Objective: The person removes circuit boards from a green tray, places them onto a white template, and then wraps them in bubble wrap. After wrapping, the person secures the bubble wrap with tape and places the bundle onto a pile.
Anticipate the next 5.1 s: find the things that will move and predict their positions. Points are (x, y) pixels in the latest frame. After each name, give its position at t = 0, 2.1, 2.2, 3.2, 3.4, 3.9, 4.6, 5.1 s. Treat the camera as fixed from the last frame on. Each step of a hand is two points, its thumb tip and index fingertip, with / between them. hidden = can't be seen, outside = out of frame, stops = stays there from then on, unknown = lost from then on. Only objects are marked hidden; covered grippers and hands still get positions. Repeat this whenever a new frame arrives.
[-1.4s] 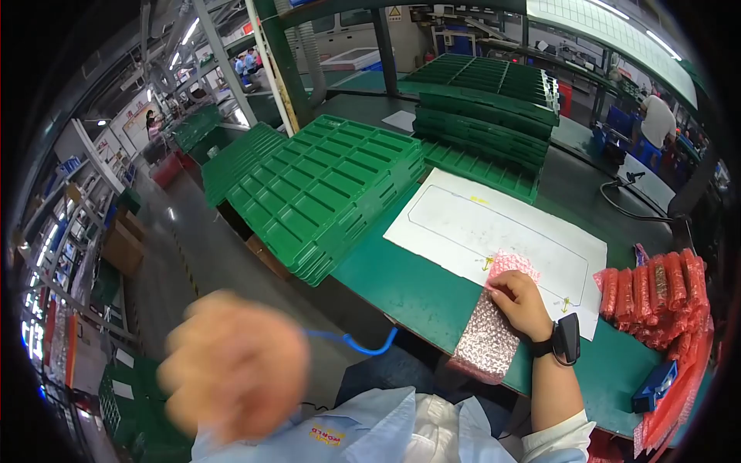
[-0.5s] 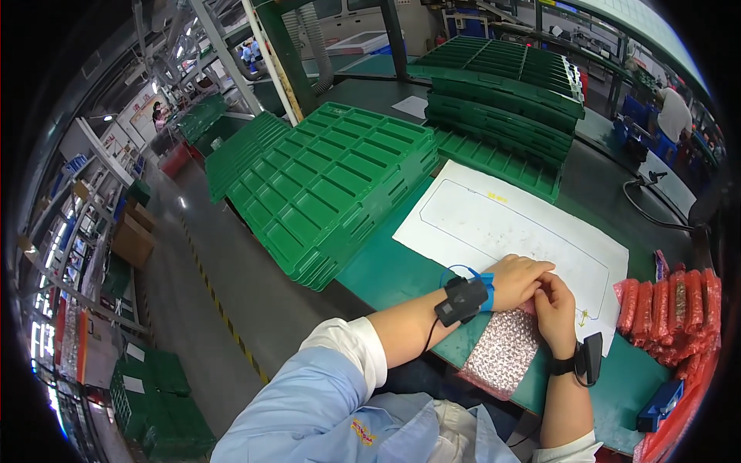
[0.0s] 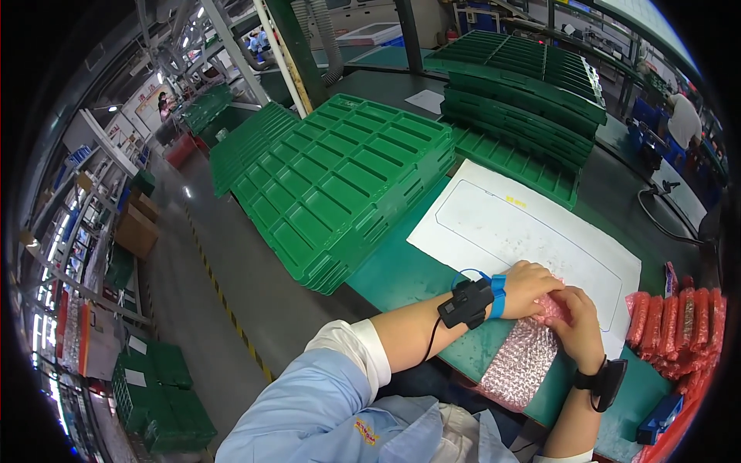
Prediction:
left hand: (539, 311)/(561, 284) (541, 310)/(554, 286) (542, 310)/(554, 286) (540, 307)/(553, 286) (539, 307)/(553, 286) (540, 307)/(553, 287) (540, 307)/(553, 287) (535, 283)/(544, 267)

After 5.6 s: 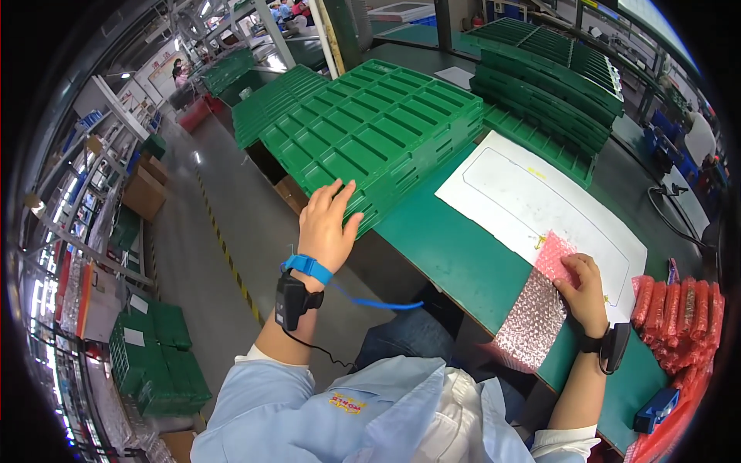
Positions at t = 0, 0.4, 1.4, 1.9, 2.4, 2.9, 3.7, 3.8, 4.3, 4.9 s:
empty green plastic tray: (367, 124) (367, 124) (367, 124) (367, 124) (367, 124) (358, 120) (333, 49) (324, 45) (249, 86) (262, 95)
left hand: (354, 207)/(350, 194) (358, 124)/(358, 115) (376, 78)/(366, 68) (413, 48)/(414, 40) (341, 214)/(340, 194) (341, 215)/(336, 198) (252, 82)/(265, 82) (236, 75)/(251, 72) (163, 151)/(164, 144) (222, 114)/(222, 110)
right hand: (558, 283)/(565, 261) (560, 285)/(567, 263) (555, 302)/(564, 274) (559, 295)/(566, 273) (561, 277)/(566, 261) (563, 271)/(566, 257) (561, 270)/(566, 258) (561, 271)/(566, 258) (562, 274)/(565, 258) (570, 275)/(572, 264)

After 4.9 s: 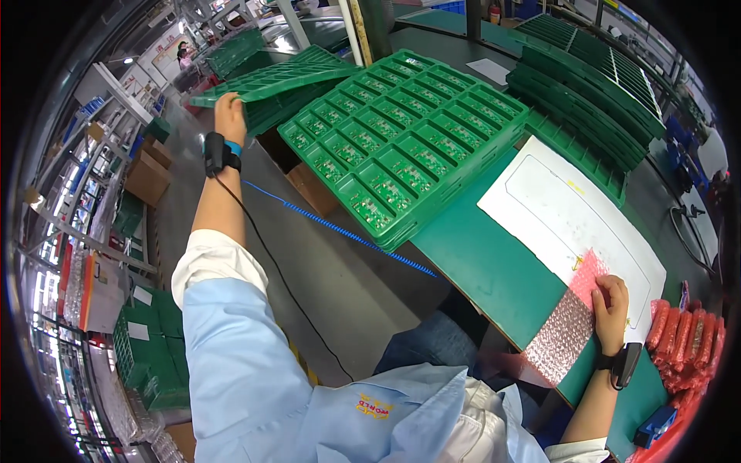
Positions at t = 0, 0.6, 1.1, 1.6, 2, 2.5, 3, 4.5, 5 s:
empty green plastic tray: (281, 79) (292, 90) (296, 84) stops
bunch of green circuit boards: hidden hidden hidden (360, 206) (366, 207) (369, 174) (343, 161) (400, 173) (403, 173)
left hand: (231, 99)/(231, 94) (243, 136)/(244, 134) (251, 129)/(253, 127) (356, 209)/(369, 186) (358, 211)/(367, 194) (363, 175)/(380, 156) (349, 138)/(350, 133) (379, 171)/(397, 163) (388, 158)/(401, 149)

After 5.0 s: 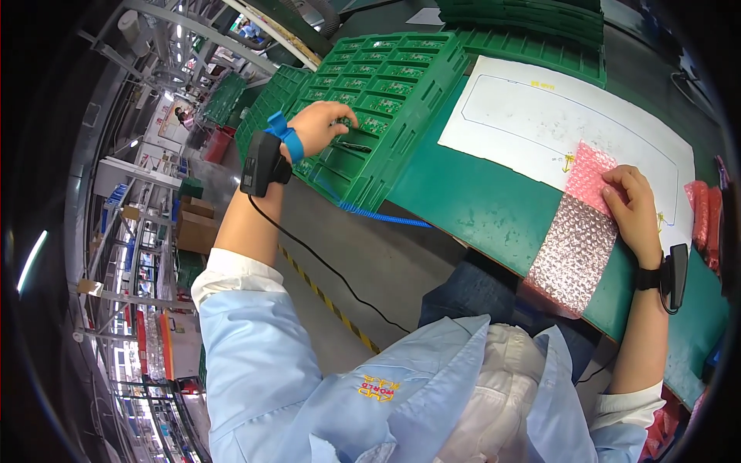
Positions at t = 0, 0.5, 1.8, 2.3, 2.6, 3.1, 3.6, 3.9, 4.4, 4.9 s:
bunch of green circuit boards: (352, 146) (354, 147) (371, 72) (509, 119) stops
bunch of green circuit boards: hidden hidden hidden hidden hidden hidden hidden (382, 104) (380, 78) (387, 84)
left hand: (345, 139)/(354, 126) (349, 145)/(352, 139) (377, 86)/(374, 65) (506, 100)/(494, 86) (485, 96)/(477, 76) (474, 130)/(475, 109) (338, 103)/(339, 95) (381, 104)/(384, 96) (382, 84)/(377, 73) (391, 91)/(392, 73)

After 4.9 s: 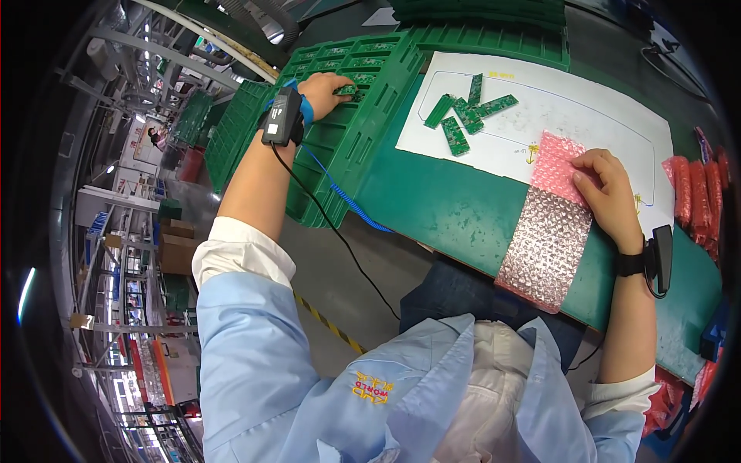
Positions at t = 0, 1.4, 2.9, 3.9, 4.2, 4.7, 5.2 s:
bunch of green circuit boards: (346, 90) (350, 55) (358, 42) (381, 46) (386, 45) (387, 16) (503, 114)
left hand: (350, 98)/(350, 79) (350, 63)/(347, 47) (363, 56)/(356, 40) (373, 57)/(377, 47) (375, 55)/(382, 41) (382, 33)/(375, 20) (502, 107)/(490, 103)

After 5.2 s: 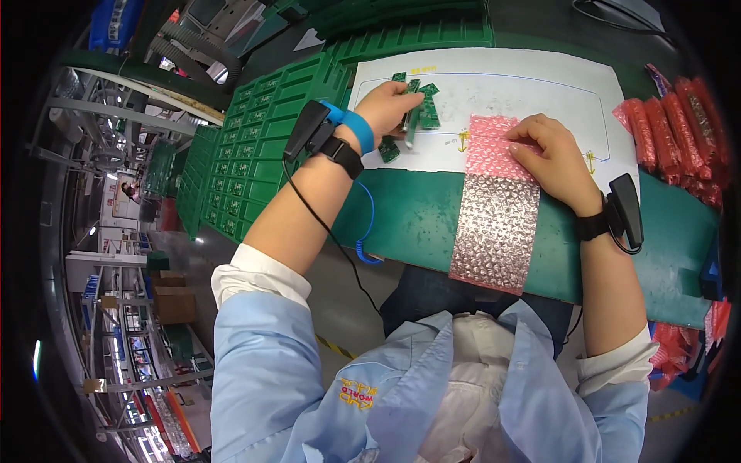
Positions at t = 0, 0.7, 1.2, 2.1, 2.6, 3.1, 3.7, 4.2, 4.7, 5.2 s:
pink bubble wrap strip: (497, 205) (497, 205) (503, 205) (503, 210) (507, 210) (505, 211) (503, 212) (498, 228) (502, 229) (514, 228)
small green circuit board: hidden hidden (511, 110) (530, 143) (514, 170) (516, 173) (516, 176) (505, 180) (509, 176) (510, 164)
left hand: (429, 101)/(419, 99) (396, 121)/(387, 117) (487, 120)/(493, 105) (509, 186)/(503, 126) (511, 187)/(505, 125) (498, 198)/(505, 127) (501, 171)/(497, 110) (490, 159)/(499, 112) (492, 230)/(503, 203) (526, 228)/(516, 182)
right hand: (518, 148)/(516, 137) (518, 146)/(516, 136) (530, 131)/(525, 119) (541, 144)/(539, 128) (526, 168)/(522, 153) (519, 185)/(507, 136) (530, 146)/(528, 116) (518, 196)/(525, 191) (526, 172)/(531, 158) (522, 155)/(523, 140)

